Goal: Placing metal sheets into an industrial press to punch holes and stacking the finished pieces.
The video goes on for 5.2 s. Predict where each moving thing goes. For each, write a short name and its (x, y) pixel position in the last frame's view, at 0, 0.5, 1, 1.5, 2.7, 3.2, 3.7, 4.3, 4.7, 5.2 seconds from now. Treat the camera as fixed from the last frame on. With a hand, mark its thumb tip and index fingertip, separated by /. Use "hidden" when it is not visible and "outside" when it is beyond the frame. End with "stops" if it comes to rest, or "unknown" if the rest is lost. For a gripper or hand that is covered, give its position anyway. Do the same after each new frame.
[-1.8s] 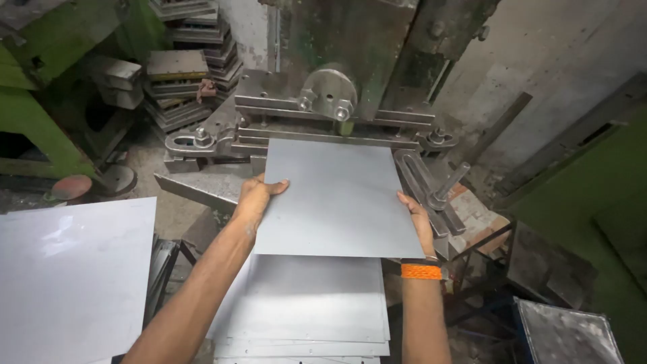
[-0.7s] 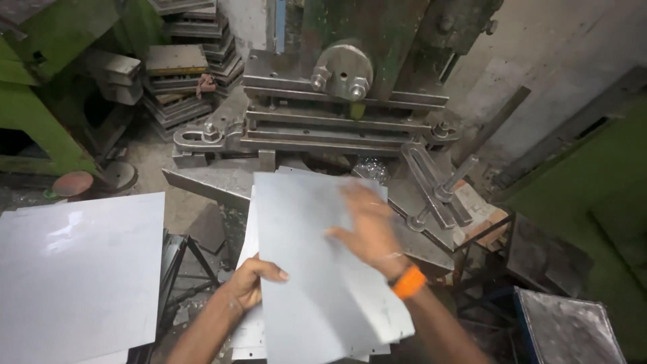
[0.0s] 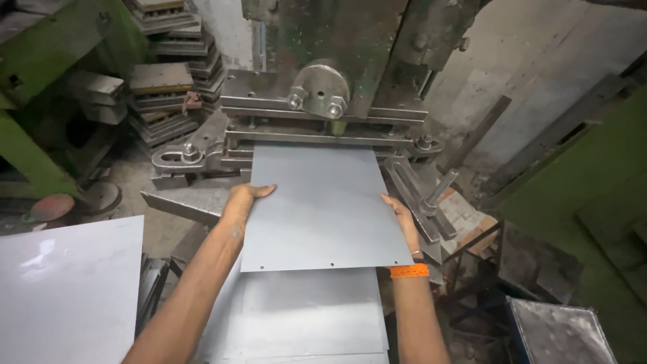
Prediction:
grey metal sheet: (321, 204) (322, 200) (318, 209) (309, 219) (273, 342) stops
grey metal sheet: (65, 295) (65, 295) (65, 295) (65, 295) (153, 306) (316, 218) (323, 211) (317, 214) (318, 217) (296, 275)
left hand: (271, 191)/(262, 184) (279, 195)/(270, 184) (278, 193)/(269, 185) (269, 202)/(267, 193) (70, 311)/(63, 302) (262, 213)/(259, 205) (270, 207)/(266, 200) (265, 209)/(261, 201) (267, 210)/(262, 200) (217, 254)/(270, 251)
right hand: (382, 209)/(377, 195) (389, 201)/(385, 194) (388, 198)/(384, 197) (369, 216)/(371, 204) (237, 290)/(234, 282) (379, 214)/(387, 206) (390, 218)/(386, 205) (388, 212)/(384, 203) (389, 209)/(387, 204) (350, 238)/(355, 219)

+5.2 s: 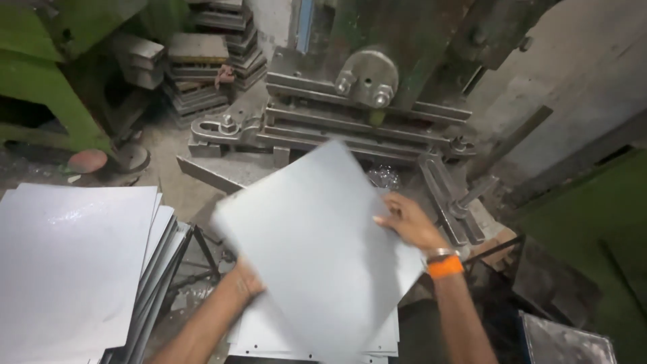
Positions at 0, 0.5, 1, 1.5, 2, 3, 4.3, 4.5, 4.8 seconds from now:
grey metal sheet: (321, 248) (333, 249) (348, 206) (346, 189) (345, 193) (312, 260) stops
grey metal sheet: (71, 265) (71, 265) (71, 265) (71, 265) (71, 265) (71, 265) (10, 292) (20, 282) (25, 278)
left hand: (246, 220)/(295, 224) (279, 269)/(286, 226) (300, 194)/(297, 185) (297, 173)/(290, 169) (304, 173)/(291, 170) (277, 248)/(229, 202) (172, 203)/(158, 181) (165, 198)/(161, 196) (155, 198)/(157, 197)
right hand: (373, 221)/(379, 203) (370, 239)/(399, 206) (412, 218)/(408, 202) (411, 199)/(408, 193) (407, 211)/(401, 197) (362, 267)/(395, 223) (133, 328)/(137, 323) stops

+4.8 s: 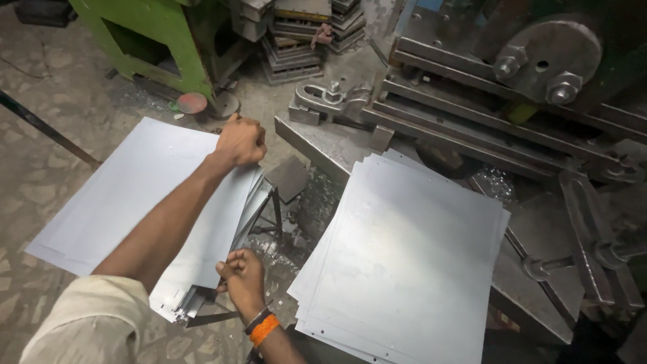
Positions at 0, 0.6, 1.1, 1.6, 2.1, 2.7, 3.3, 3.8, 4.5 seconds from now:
grey metal sheet: (152, 202) (151, 204) (151, 202) (158, 201) (162, 199) (178, 241) (392, 223) (486, 189) (485, 181)
left hand: (255, 147)/(256, 147) (257, 145)/(255, 131) (255, 146)/(251, 141) (259, 146)/(254, 141) (259, 144)/(252, 138) (190, 230)/(158, 208) (305, 212)/(312, 195) (416, 161)/(410, 155) (429, 151)/(420, 150)
right hand: (221, 266)/(227, 260) (221, 266)/(227, 260) (219, 265)/(219, 267) (219, 265)/(221, 267) (220, 265)/(222, 267) (212, 270)/(231, 248) (458, 257)/(463, 234) (532, 231)/(529, 216) (532, 229)/(526, 210)

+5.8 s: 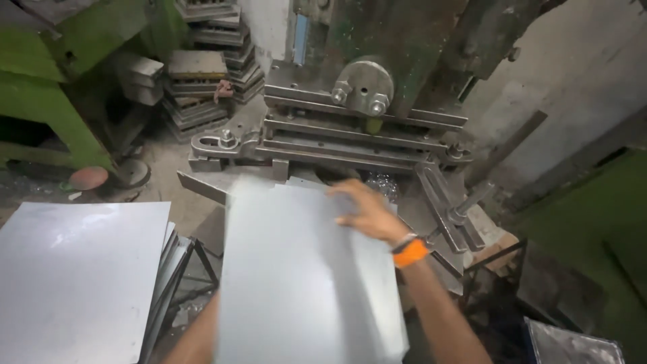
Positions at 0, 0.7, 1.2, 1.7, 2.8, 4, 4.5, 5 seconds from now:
grey metal sheet: (308, 278) (345, 215) (350, 210) (351, 209) (305, 274) (318, 332) stops
grey metal sheet: (79, 281) (79, 281) (79, 281) (79, 281) (79, 281) (47, 319) (150, 290) (350, 230)
left hand: (252, 260)/(292, 256) (290, 197)/(285, 188) (301, 192)/(293, 181) (304, 193)/(296, 180) (272, 256)/(231, 221) (135, 298)/(124, 271) (105, 288)/(86, 290) (303, 216)/(298, 205)
right hand: (331, 222)/(328, 192) (405, 223)/(404, 210) (419, 212)/(413, 215) (416, 224)/(413, 212) (366, 279)/(413, 258) (128, 356)/(141, 330) (264, 337)/(282, 290) (410, 245)/(413, 238)

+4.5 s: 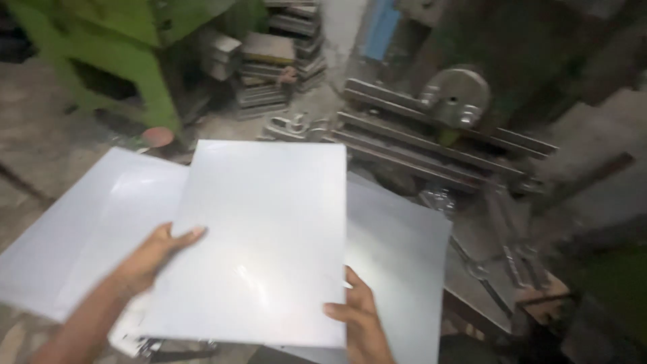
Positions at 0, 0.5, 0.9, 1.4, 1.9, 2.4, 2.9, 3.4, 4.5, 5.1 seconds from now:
grey metal sheet: (261, 241) (430, 230) (428, 218) (432, 219) (425, 220) (386, 264) (415, 268) (427, 220) (423, 219) (413, 259)
left hand: (201, 231)/(178, 229) (380, 208)/(373, 197) (383, 198)/(372, 186) (385, 197)/(378, 188) (381, 194)/(372, 184) (310, 219)/(353, 236) (329, 257)/(343, 246) (356, 200)/(351, 192) (376, 196)/(371, 189) (355, 241)/(338, 206)
right hand: (329, 313)/(343, 274) (480, 264)/(483, 258) (474, 265)/(475, 246) (478, 264)/(478, 245) (483, 257)/(476, 242) (444, 254)/(447, 220) (475, 282)/(502, 262) (491, 245)/(489, 238) (486, 238)/(482, 234) (463, 289)/(477, 268)

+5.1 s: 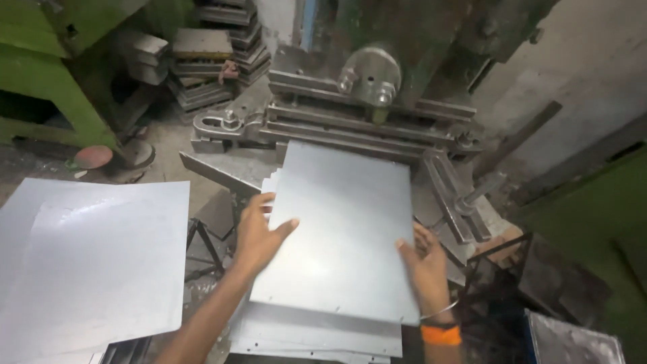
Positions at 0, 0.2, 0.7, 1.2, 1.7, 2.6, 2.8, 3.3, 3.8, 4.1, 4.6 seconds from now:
grey metal sheet: (342, 231) (331, 260) hidden hidden hidden hidden hidden hidden hidden hidden hidden
grey metal sheet: (101, 263) (101, 263) (101, 263) (101, 263) (101, 263) (101, 263) (101, 263) (101, 263) (101, 263) (101, 263) (166, 267)
stack of punched metal sheets: (313, 332) (328, 265) (336, 273) (389, 319) outside outside outside outside outside outside hidden
left hand: (294, 224)/(273, 194) (291, 249)/(254, 225) (287, 245)/(274, 242) (322, 303)/(303, 279) outside (521, 356)/(483, 330) (528, 357)/(497, 334) (552, 322)/(531, 307) (336, 239)/(335, 233) (185, 217)/(175, 203) (130, 263)/(83, 247)
right hand: (400, 247)/(411, 225) (392, 271)/(420, 262) (394, 272)/(396, 263) outside outside outside outside (580, 342)/(575, 340) (378, 278)/(372, 276) (250, 277)/(259, 265) (217, 264)/(236, 261)

